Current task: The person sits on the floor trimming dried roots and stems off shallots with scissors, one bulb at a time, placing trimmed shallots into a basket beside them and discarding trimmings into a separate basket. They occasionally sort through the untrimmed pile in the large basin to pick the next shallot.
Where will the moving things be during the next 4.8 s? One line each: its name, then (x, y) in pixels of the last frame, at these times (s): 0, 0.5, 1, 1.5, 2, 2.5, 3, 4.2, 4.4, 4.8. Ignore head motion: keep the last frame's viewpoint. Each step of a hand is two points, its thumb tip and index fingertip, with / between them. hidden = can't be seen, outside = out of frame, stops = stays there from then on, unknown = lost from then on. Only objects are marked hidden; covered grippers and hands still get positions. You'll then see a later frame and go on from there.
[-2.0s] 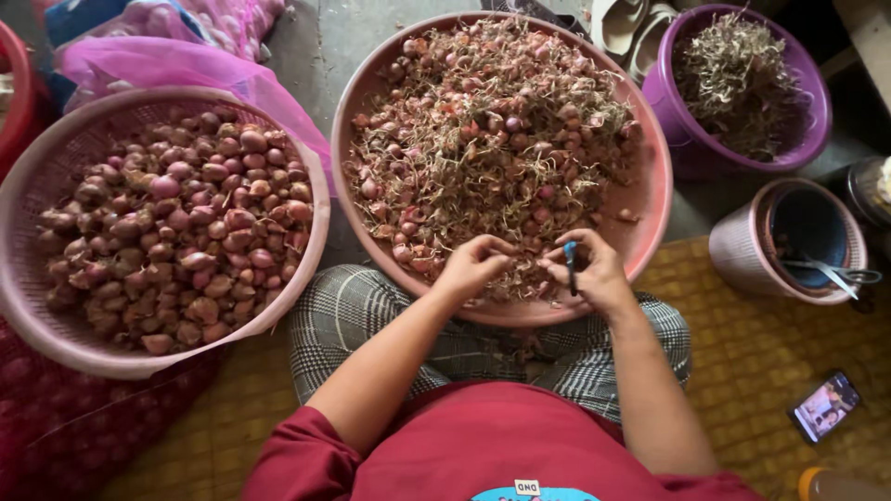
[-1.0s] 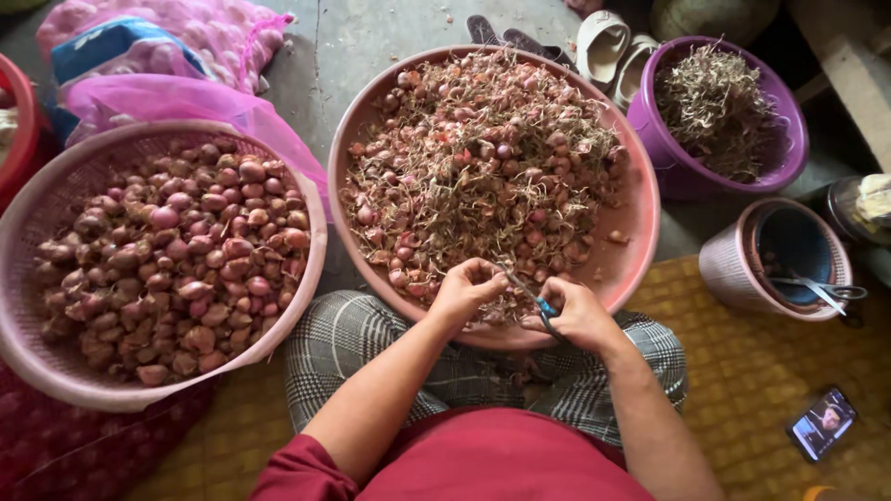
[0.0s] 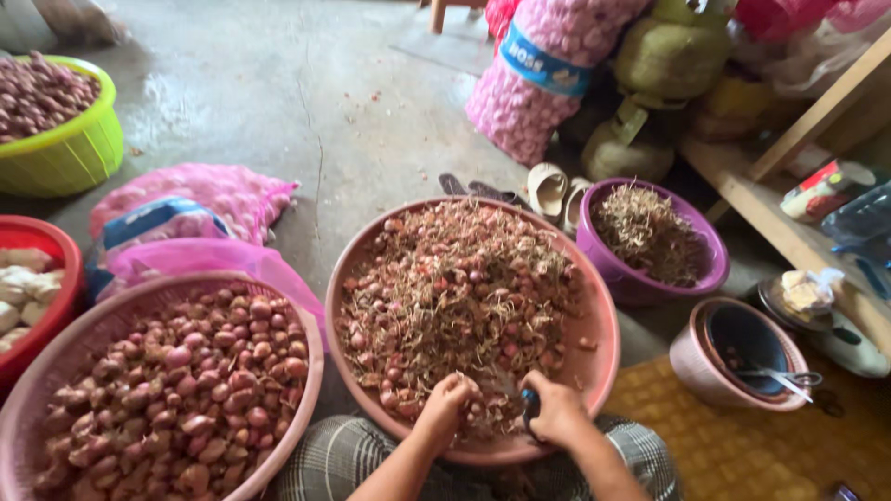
blue-handled scissors: (525, 395) (519, 382) (513, 385) (512, 387) (517, 412) (523, 418) (540, 387) (537, 407) (522, 420) (583, 385)
small red shallot: (471, 391) (503, 394) (497, 398) (491, 405) (489, 388) (482, 393) (469, 393) (487, 390) (492, 399) (478, 404)
left hand: (475, 385)/(477, 388) (498, 391)/(496, 386) (497, 402)/(495, 402) (496, 403)/(492, 397) (480, 386)/(480, 378) (485, 397)/(462, 363) (465, 376)/(486, 375) (484, 390)/(481, 381) (492, 400)/(488, 392) (468, 386)/(472, 387)
right hand: (520, 419)/(524, 385) (492, 392)/(506, 367) (498, 405)/(501, 369) (492, 399)/(490, 381) (506, 440)/(522, 414) (513, 442)/(528, 423) (522, 408)/(533, 374) (514, 423)/(533, 401) (511, 445)/(528, 425) (557, 400)/(569, 378)

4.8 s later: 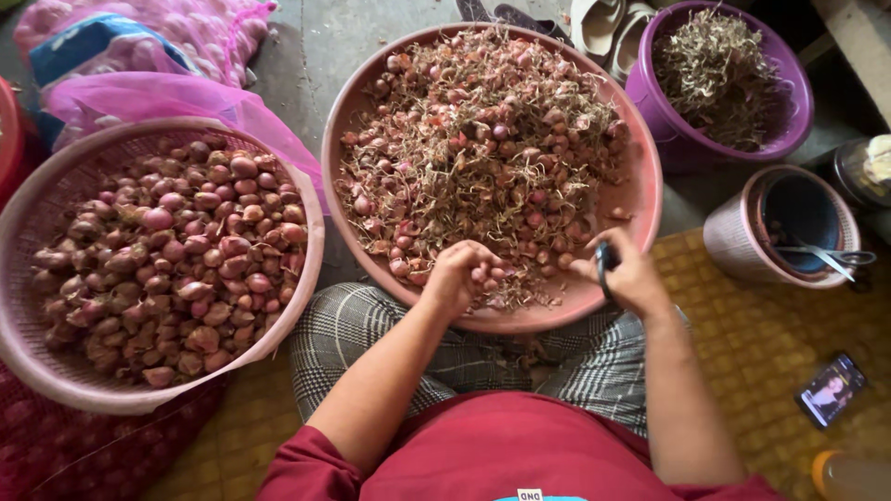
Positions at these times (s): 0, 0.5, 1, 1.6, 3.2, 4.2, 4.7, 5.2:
blue-handled scissors: (603, 256) (555, 254) (547, 248) (561, 248) (617, 240) (546, 236) (531, 263) (537, 234)
small red shallot: (490, 271) (495, 259) (505, 261) (493, 258) hidden hidden hidden hidden
left hand: (481, 254)/(485, 255) (506, 251)/(508, 249) (511, 254)/(510, 250) (505, 250)/(506, 258) (309, 219)/(289, 205) (518, 252)/(512, 242) (512, 243)/(503, 234) (521, 225)/(511, 211)
right hand: (573, 270)/(589, 248) (531, 257)/(545, 236) (523, 248)/(534, 229) (562, 252)/(562, 231) (591, 248)/(607, 227) (522, 233)/(537, 214) (512, 281)/(532, 265) (497, 236)/(517, 218)

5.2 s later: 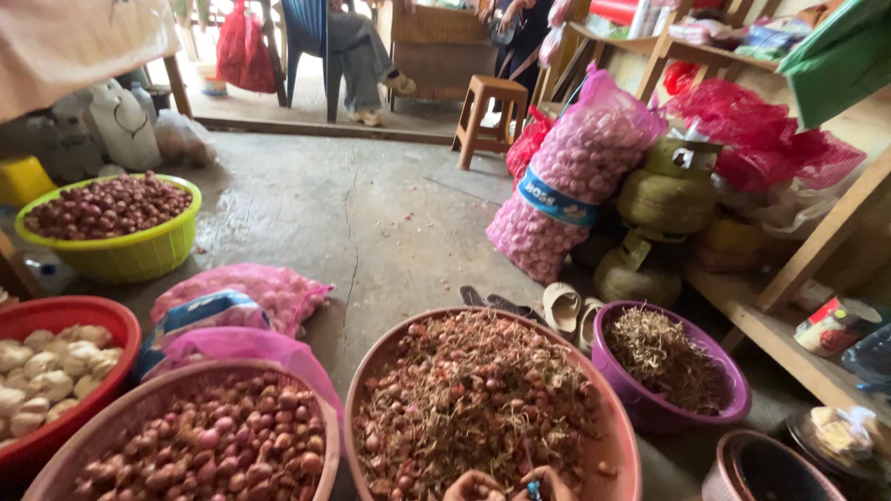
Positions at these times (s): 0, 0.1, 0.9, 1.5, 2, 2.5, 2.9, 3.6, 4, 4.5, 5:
blue-handled scissors: (533, 488) (530, 479) outside outside (530, 491) (526, 495) (532, 500) outside outside (548, 500) outside
small red shallot: outside outside (499, 500) outside outside outside outside (477, 468) outside outside outside
left hand: (517, 477)/(507, 462) (520, 471)/(509, 458) outside/(496, 494) outside outside/(489, 497) (502, 495)/(502, 492) outside/(506, 494) (473, 474)/(475, 465) outside/(504, 500) stops
right hand: (494, 487)/(513, 469) (492, 479)/(511, 461) outside outside (524, 493)/(530, 466) outside/(517, 475) outside/(516, 476) outside outside outside/(531, 494) outside/(532, 496)

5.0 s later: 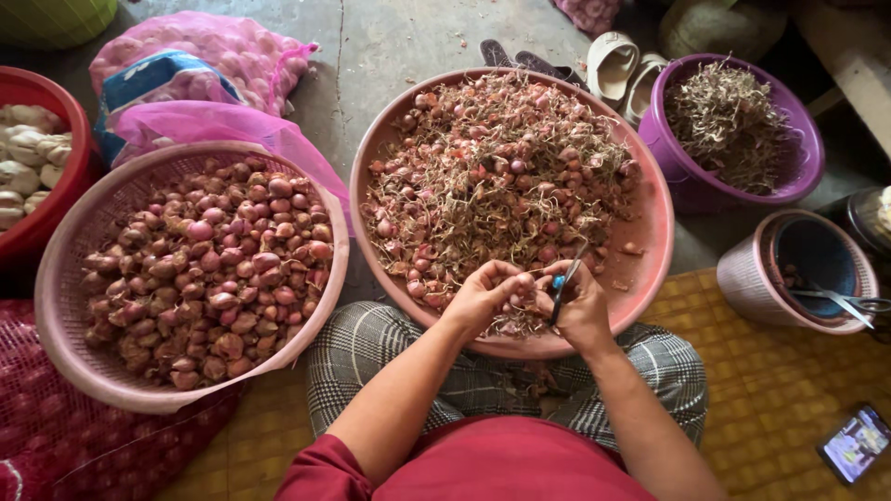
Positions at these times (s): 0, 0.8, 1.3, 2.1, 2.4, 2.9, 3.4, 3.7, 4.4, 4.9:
blue-handled scissors: (562, 281) (543, 300) (574, 283) (524, 266) (533, 265) (517, 300) (527, 295) (514, 302) (544, 283) (518, 280)
small red shallot: hidden hidden hidden (484, 269) (496, 288) (488, 285) (477, 268) (482, 280) hidden hidden
left hand: (516, 280)/(520, 274) (511, 277)/(515, 275) (357, 246)/(342, 236) (489, 283)/(480, 270) (496, 296)/(493, 275) (493, 292)/(487, 275) (471, 272)/(466, 255) (478, 281)/(471, 265) (419, 256)/(421, 251) (469, 285)/(459, 277)
right hand: (535, 294)/(548, 271) (526, 319)/(551, 306) (549, 291)/(564, 278) (499, 294)/(512, 260) (508, 283)/(522, 261) (504, 326)/(522, 303) (506, 317)/(528, 293) (497, 327)/(519, 305) (520, 292)/(533, 280) (491, 296)/(506, 267)

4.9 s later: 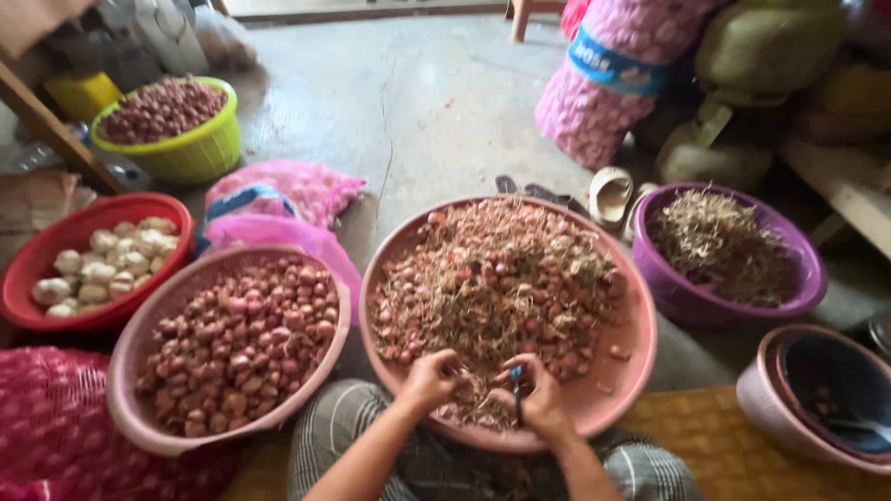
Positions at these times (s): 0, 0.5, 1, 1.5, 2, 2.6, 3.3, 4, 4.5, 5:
blue-handled scissors: (517, 379) (530, 367) (514, 397) (538, 382) (534, 382) (548, 369) (545, 374) (537, 377) (518, 403) (534, 378)
small red shallot: (462, 374) (499, 381) (486, 376) (441, 363) hidden hidden hidden hidden hidden hidden
left hand: (471, 381)/(462, 372) (501, 373)/(498, 368) (490, 379)/(485, 368) (451, 341)/(438, 347) (480, 383)/(473, 378) (469, 372)/(472, 371) (445, 371)/(445, 366) (486, 370)/(484, 364) (484, 375)/(476, 365) (444, 368)/(448, 362)
right hand: (489, 392)/(505, 364) (500, 375)/(514, 354) (496, 417)/(517, 398) (513, 395)/(532, 383) (509, 397)/(526, 370) (521, 385)/(534, 361) (522, 386)/(534, 366) (510, 387)/(529, 368) (497, 413)/(515, 403) (510, 391)/(518, 381)

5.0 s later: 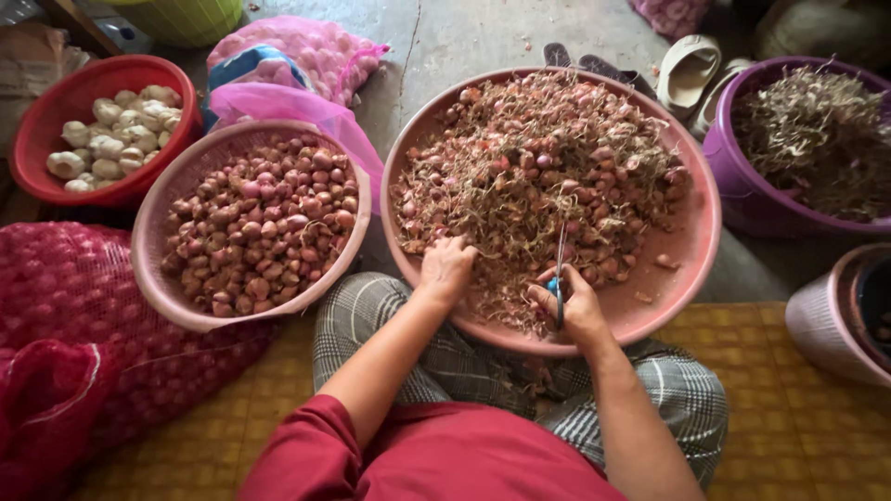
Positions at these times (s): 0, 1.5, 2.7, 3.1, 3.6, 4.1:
blue-handled scissors: (558, 280) (561, 285) (533, 303) (554, 293) (563, 288) (584, 274)
small red shallot: hidden hidden (506, 277) (477, 259) hidden hidden
left hand: (466, 263)/(470, 258) (406, 221)/(403, 215) (507, 281)/(499, 256) (470, 255)/(470, 242) (482, 269)/(487, 262) (551, 296)/(541, 284)
right hand: (532, 290)/(541, 281) (532, 296)/(549, 285) (512, 318)/(530, 302) (527, 301)/(540, 293) (538, 297)/(550, 284) (550, 286)/(563, 265)

